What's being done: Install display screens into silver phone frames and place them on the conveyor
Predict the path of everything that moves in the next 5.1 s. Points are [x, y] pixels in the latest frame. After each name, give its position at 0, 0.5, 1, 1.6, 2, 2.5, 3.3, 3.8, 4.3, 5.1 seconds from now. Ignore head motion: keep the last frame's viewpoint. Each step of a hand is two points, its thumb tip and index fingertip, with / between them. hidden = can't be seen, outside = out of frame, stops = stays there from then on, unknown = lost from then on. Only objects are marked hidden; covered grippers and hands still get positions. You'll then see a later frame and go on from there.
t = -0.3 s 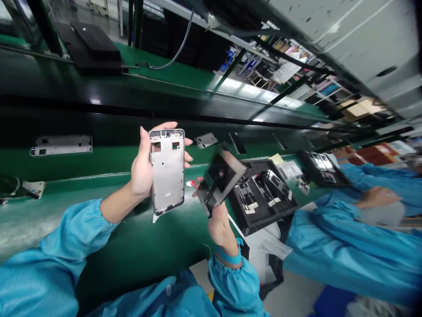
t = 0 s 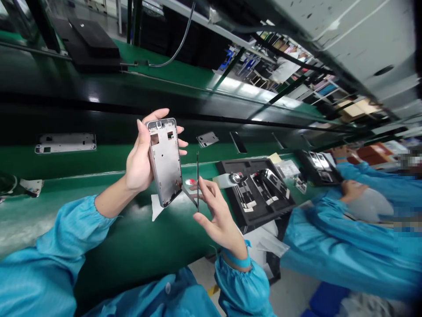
silver phone frame: [166, 162] [173, 163] [174, 168] [174, 168] [170, 176] [179, 207] [154, 165] [156, 167] [157, 163] [203, 141]
phone display screen: [198, 182] [188, 178] [186, 176] [178, 164] [170, 175] [179, 207] [154, 165] [156, 167] [157, 163] [203, 141]
left hand: [139, 109]/[170, 111] [172, 124]/[175, 113] [184, 139]/[174, 127] [191, 142]/[179, 133] [173, 131]/[191, 140] [195, 160]/[218, 175] [133, 101]/[157, 110] [142, 97]/[160, 109] [120, 105]/[152, 107] [203, 108]/[209, 121]
right hand: [192, 212]/[196, 177] [185, 211]/[189, 176] [182, 213]/[186, 173] [169, 195]/[175, 158] [179, 188]/[179, 161] [224, 176]/[203, 201] [179, 200]/[168, 219] [177, 199]/[173, 225] [159, 204]/[150, 220] [252, 196]/[240, 199]

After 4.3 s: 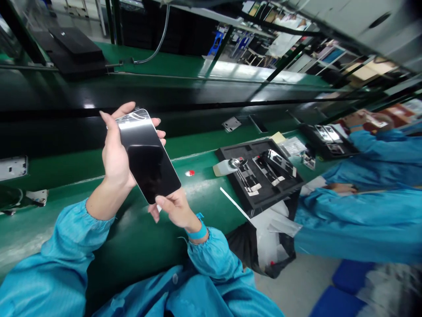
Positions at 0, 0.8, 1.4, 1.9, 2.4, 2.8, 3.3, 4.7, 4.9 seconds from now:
silver phone frame: [148, 158] [204, 132] [239, 120] stops
phone display screen: [148, 158] [204, 132] [239, 120] stops
silver phone frame: [231, 124] [231, 124] [231, 124] [235, 119] [187, 126] [179, 183] [183, 168] [165, 183] [167, 184]
phone display screen: [249, 178] [249, 178] [238, 172] [245, 173] [270, 170] [222, 151] [205, 138] [198, 132] [198, 134]
left hand: [101, 107]/[134, 105] [193, 98]/[201, 110] [254, 110]/[243, 104] [260, 113]/[253, 107] [230, 85]/[225, 91] [224, 148]/[226, 151] [208, 171]/[210, 139] [170, 121]/[203, 128] [174, 130]/[204, 135]
right hand: [153, 198]/[149, 215] [253, 179]/[242, 185] [241, 178]/[248, 168] [251, 175]/[258, 173] [290, 168]/[276, 176] [249, 162]/[233, 165] [235, 139]/[223, 126] unknown

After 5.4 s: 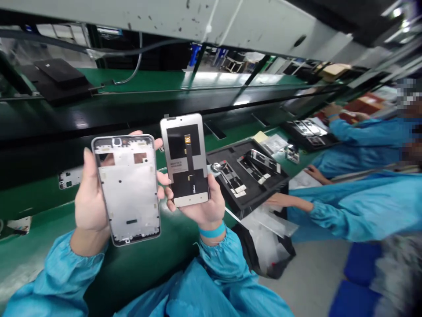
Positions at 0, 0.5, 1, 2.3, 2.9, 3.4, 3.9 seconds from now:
silver phone frame: [129, 189] [130, 187] [128, 170] [140, 173] [158, 201] [166, 206] [143, 183]
phone display screen: [187, 160] [213, 168] [176, 191] [147, 167] [157, 200] [165, 205] [143, 182]
left hand: [91, 141]/[151, 137] [91, 143]/[157, 146] [86, 138]/[115, 117] [139, 161]/[135, 139] [140, 158]/[169, 166] [151, 166]/[172, 169] [89, 141]/[128, 138]
right hand: [211, 168]/[162, 173] [208, 204]/[188, 178] [180, 224]/[174, 191] [144, 203]/[150, 164] [184, 171]/[158, 175] [181, 176]/[173, 192] [165, 204]/[168, 220]

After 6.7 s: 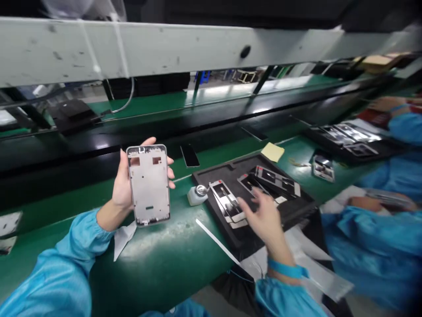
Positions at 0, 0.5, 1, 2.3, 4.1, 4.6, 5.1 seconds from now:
silver phone frame: [149, 184] outside outside [75, 214] outside outside outside
phone display screen: [227, 200] [227, 202] [165, 197] [122, 168] [108, 188] [170, 206] [157, 208]
left hand: [122, 142]/[156, 136] [10, 197]/[73, 184] [19, 204]/[108, 188] [102, 187]/[135, 166] [37, 189]/[120, 179] [10, 193]/[76, 189] [7, 194]/[83, 182]
right hand: [232, 200]/[241, 192] [220, 195]/[236, 202] [161, 202]/[174, 213] [155, 180]/[158, 181] [133, 205]/[112, 210] [188, 230]/[156, 211] [151, 245]/[144, 209]

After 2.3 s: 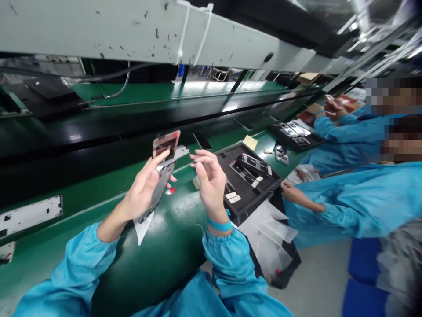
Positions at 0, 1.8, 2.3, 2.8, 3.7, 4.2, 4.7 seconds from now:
silver phone frame: [157, 189] [156, 222] [151, 236] [149, 234] [138, 176] [147, 179] [140, 180]
phone display screen: [165, 150] [174, 165] [222, 179] [218, 180] [172, 198] [156, 173] [149, 171]
left hand: [154, 168]/[170, 149] [115, 166]/[177, 158] [98, 169]/[174, 161] [87, 173]/[164, 157] [89, 148]/[120, 130] [136, 166]/[133, 147] [134, 162]/[140, 142]
right hand: [197, 160]/[192, 162] [197, 179]/[163, 190] [239, 196]/[210, 184] [220, 210]/[194, 185] [179, 233]/[172, 195] [159, 214]/[161, 166] [140, 206]/[144, 172]

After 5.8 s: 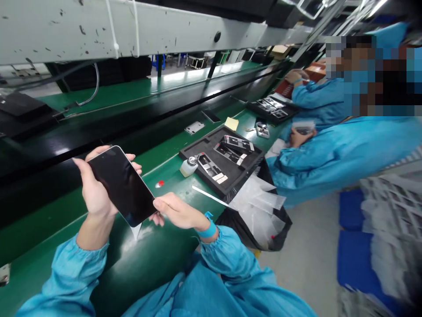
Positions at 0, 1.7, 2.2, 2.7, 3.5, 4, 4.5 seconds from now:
silver phone frame: [123, 186] [181, 131] stops
phone display screen: [123, 186] [181, 131] stops
silver phone frame: [194, 128] [194, 128] [194, 126] [134, 159] [156, 204] [149, 176] [136, 219]
phone display screen: [211, 168] [207, 168] [208, 168] [211, 166] [136, 166] [119, 157] [124, 166]
right hand: [151, 202]/[155, 223] [205, 175]/[210, 162] [211, 176]/[213, 164] [210, 171]/[216, 164] [151, 165]/[149, 152] [158, 160]/[161, 168] [159, 168]/[145, 176]

